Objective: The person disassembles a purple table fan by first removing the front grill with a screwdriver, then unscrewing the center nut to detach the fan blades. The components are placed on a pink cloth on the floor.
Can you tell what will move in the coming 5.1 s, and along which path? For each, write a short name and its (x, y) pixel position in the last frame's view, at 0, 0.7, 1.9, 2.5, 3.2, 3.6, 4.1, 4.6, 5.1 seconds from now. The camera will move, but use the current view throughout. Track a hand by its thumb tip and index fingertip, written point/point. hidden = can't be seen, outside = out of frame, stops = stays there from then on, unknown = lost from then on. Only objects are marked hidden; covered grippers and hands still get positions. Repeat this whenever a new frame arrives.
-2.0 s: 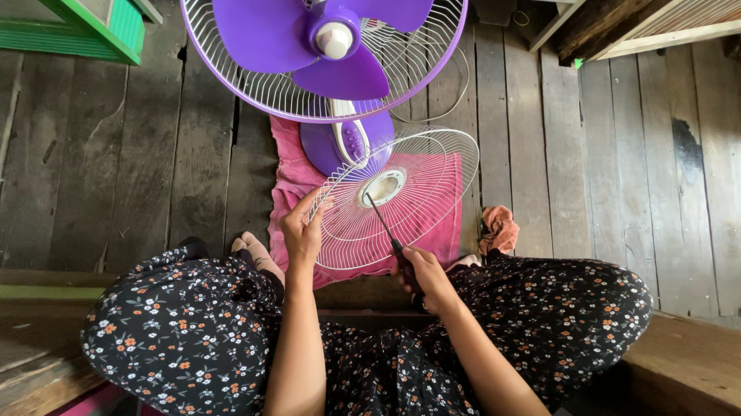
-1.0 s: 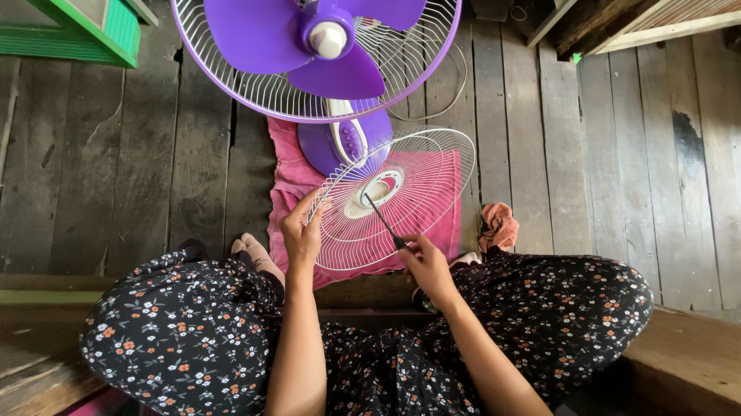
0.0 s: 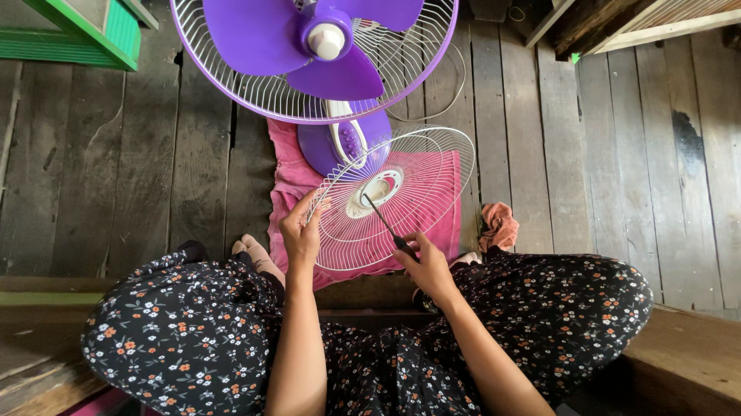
white wire fan grill: (388, 196) (387, 194) (385, 195) (388, 194) (391, 189) (391, 186) (386, 187) (402, 191) (445, 168)
black-handled screwdriver: (397, 238) (396, 237) (395, 238) (402, 241) (413, 243) (411, 239) (432, 228) (484, 222) (512, 196)
round white grill cap: (367, 195) (365, 195) (353, 206) stops
left hand: (319, 205)/(317, 188) (318, 205)/(316, 188) (319, 205)/(318, 189) (329, 207)/(326, 190) (339, 202)/(332, 188) (338, 203)/(333, 188) (326, 200)/(324, 189) (330, 213)/(334, 204) (372, 185)/(373, 179)
right hand: (400, 252)/(404, 240) (401, 250)/(402, 242) (405, 247)/(399, 241) (411, 249)/(405, 243) (419, 250)/(413, 249) (417, 246)/(411, 247) (436, 237)/(431, 233) (458, 234)/(467, 239) (503, 205)/(508, 208)

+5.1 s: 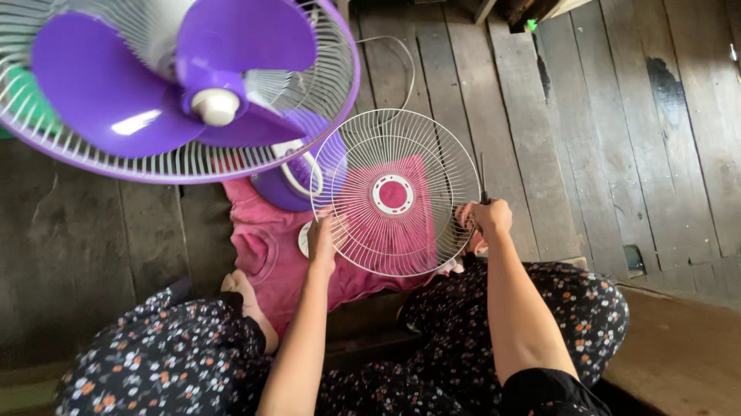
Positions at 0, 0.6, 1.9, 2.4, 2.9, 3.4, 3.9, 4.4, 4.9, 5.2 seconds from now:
white wire fan grill: (395, 193) (466, 101) (465, 90) stops
black-handled screwdriver: (484, 195) (515, 155) (411, 166) (406, 167) (398, 203) (389, 230) (286, 231) stops
round white grill cap: (307, 239) (307, 239) (370, 192) (373, 187) (365, 181) stops
white blade nut: (215, 106) (215, 106) (215, 106) (215, 106) (215, 106) (215, 106) (215, 106) (215, 106) (220, 74) (214, 70)
purple fan blades: (203, 83) (203, 83) (203, 83) (203, 83) (203, 83) (203, 83) (203, 83) (217, 52) (221, 57) (224, 52)
left hand: (328, 216)/(331, 206) (344, 216)/(337, 215) (353, 201)/(351, 200) (355, 206)/(351, 192) (327, 226)/(324, 214) (239, 173)/(239, 160) (174, 170)/(181, 156) (159, 108)/(162, 104) (167, 102)/(176, 101) (170, 106)/(181, 99)
right hand: (476, 206)/(483, 207) (497, 180)/(502, 180) (402, 210)/(401, 206) (397, 212)/(396, 202) (393, 232)/(395, 228) (399, 247)/(403, 215) (320, 197)/(320, 202) (248, 81)/(267, 82) (242, 60)/(270, 74) (238, 63)/(265, 63)

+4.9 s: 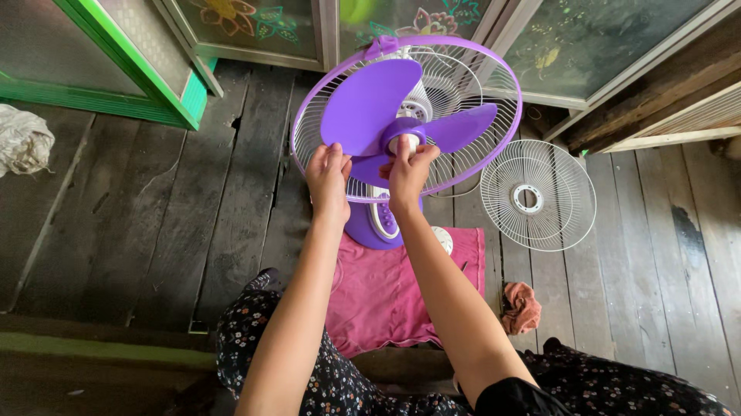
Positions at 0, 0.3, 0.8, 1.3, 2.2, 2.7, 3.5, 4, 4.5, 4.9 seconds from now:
left hand: (336, 146)/(341, 147) (337, 150)/(343, 146) (341, 154)/(348, 147) (343, 150)/(350, 157) (348, 152)/(350, 173) (352, 164)/(355, 154) (361, 172)/(348, 161) (363, 145)/(362, 125) (340, 125)/(328, 111) (340, 145)/(323, 131)
right hand: (406, 134)/(415, 148) (402, 136)/(420, 141) (398, 142)/(414, 140) (402, 141)/(419, 142) (424, 131)/(420, 144) (408, 136)/(422, 140) (396, 151)/(408, 151) (392, 158)/(404, 148) (393, 159)/(409, 149) (399, 147)/(427, 131)

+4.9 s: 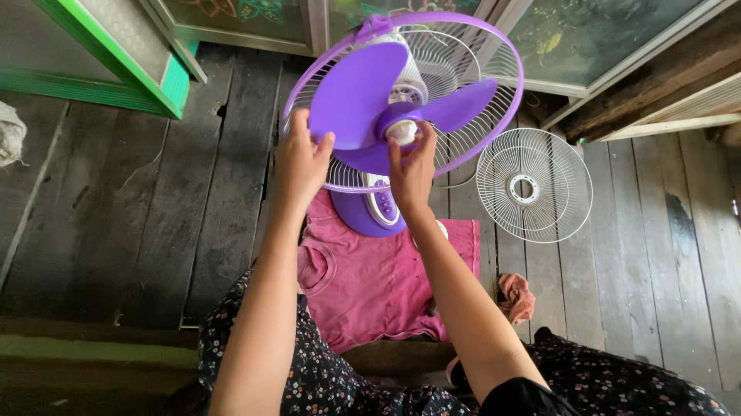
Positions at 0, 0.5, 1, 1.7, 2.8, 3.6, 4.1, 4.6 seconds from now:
left hand: (330, 137)/(312, 123) (335, 156)/(323, 150) (336, 160)/(325, 158) (334, 155)/(324, 154) (326, 155)/(318, 155) stops
right hand: (392, 140)/(422, 122) (405, 125)/(421, 128) (423, 121)/(405, 128) (392, 135)/(412, 133) (399, 156)/(402, 132) (377, 169)/(372, 155) (393, 143)/(405, 126) (381, 169)/(384, 149)

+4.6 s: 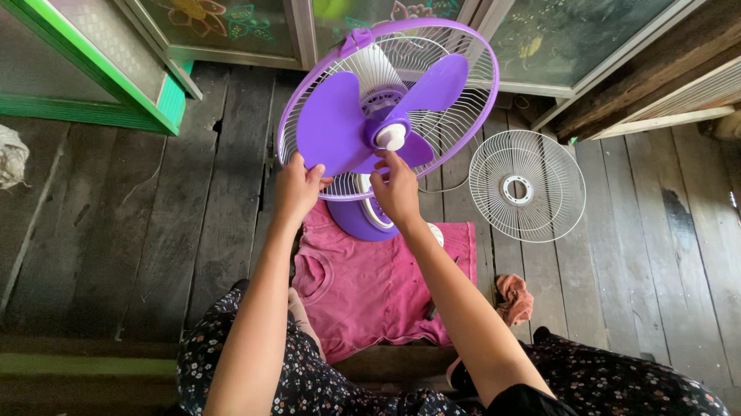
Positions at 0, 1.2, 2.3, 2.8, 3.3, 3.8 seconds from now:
left hand: (321, 165)/(315, 162) (313, 172)/(309, 167) stops
right hand: (376, 173)/(378, 154) (375, 183)/(376, 157) (408, 148)/(393, 162) (381, 155)/(398, 142) (398, 147)/(404, 150) (382, 155)/(397, 136)

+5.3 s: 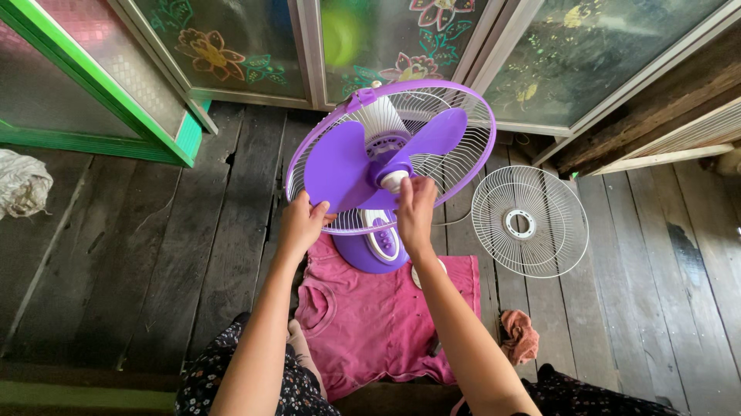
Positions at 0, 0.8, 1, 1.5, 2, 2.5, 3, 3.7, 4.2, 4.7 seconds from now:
white blade nut: (395, 181) (395, 180) (395, 180) (395, 180) (395, 178) (396, 178) (398, 177) (398, 178) (401, 189) (450, 265)
right hand: (405, 178)/(409, 180) (415, 176)/(389, 186) (393, 185)/(413, 166) (389, 181)/(408, 172) (401, 179)/(418, 163) (389, 183)/(407, 165) (392, 189)/(405, 165) (411, 173)/(396, 182) (400, 185)/(405, 176) (460, 257)/(452, 251)

